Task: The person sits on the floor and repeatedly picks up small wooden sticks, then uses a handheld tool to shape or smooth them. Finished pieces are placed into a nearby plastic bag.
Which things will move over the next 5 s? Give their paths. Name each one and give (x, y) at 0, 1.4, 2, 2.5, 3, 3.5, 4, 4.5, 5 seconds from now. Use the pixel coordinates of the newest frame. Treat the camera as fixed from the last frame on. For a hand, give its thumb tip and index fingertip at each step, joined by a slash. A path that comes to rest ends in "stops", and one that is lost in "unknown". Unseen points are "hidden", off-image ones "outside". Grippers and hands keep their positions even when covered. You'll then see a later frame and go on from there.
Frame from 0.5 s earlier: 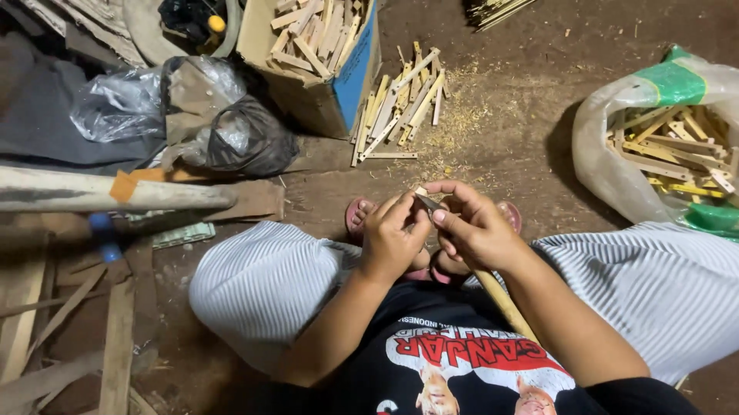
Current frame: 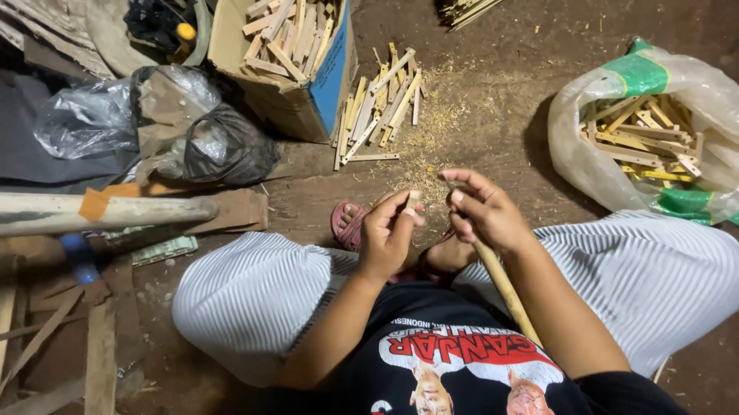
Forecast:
carving knife with long wooden handle: (492, 265) (479, 277) (481, 275) (475, 276) (477, 275) (474, 274) (488, 269) (493, 269) (484, 269)
small flat wooden stick: (410, 210) (414, 220) (410, 217) (411, 239) (416, 228) (410, 224) (399, 225) (421, 216) (395, 219)
left hand: (410, 213)/(418, 199) (415, 205)/(418, 201) (398, 196)/(419, 196) (410, 203)/(416, 202) (413, 206)/(414, 204) (409, 204)/(412, 205) (387, 195)/(409, 203) (410, 203)/(428, 218) (345, 200)/(368, 212)
right hand: (456, 198)/(444, 176) (435, 223)/(423, 195) (438, 215)/(428, 184) (433, 221)/(419, 196) (435, 222)/(421, 196) (431, 220)/(417, 200) (449, 204)/(441, 173) (452, 198)/(443, 179) (436, 205)/(428, 198)

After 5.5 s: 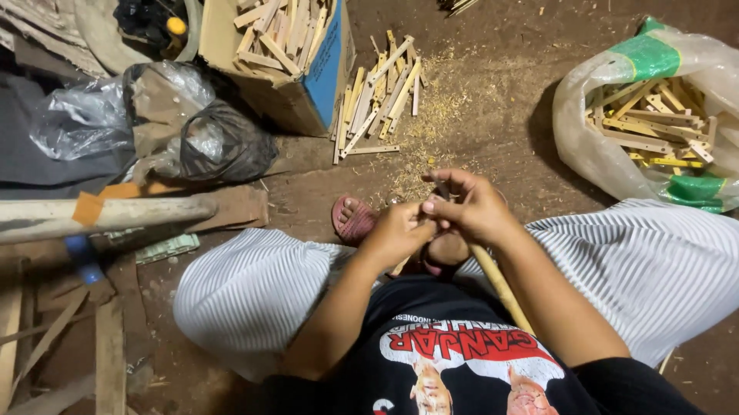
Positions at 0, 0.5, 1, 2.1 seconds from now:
small flat wooden stick: (412, 244) (420, 213) (417, 211) (410, 214)
left hand: (440, 224)/(446, 210) (421, 211)/(425, 193) (421, 212)/(421, 208) (411, 205)/(411, 202)
right hand: (428, 206)/(429, 177) (442, 213)/(432, 185) (439, 214)/(427, 189) (432, 221)/(419, 194)

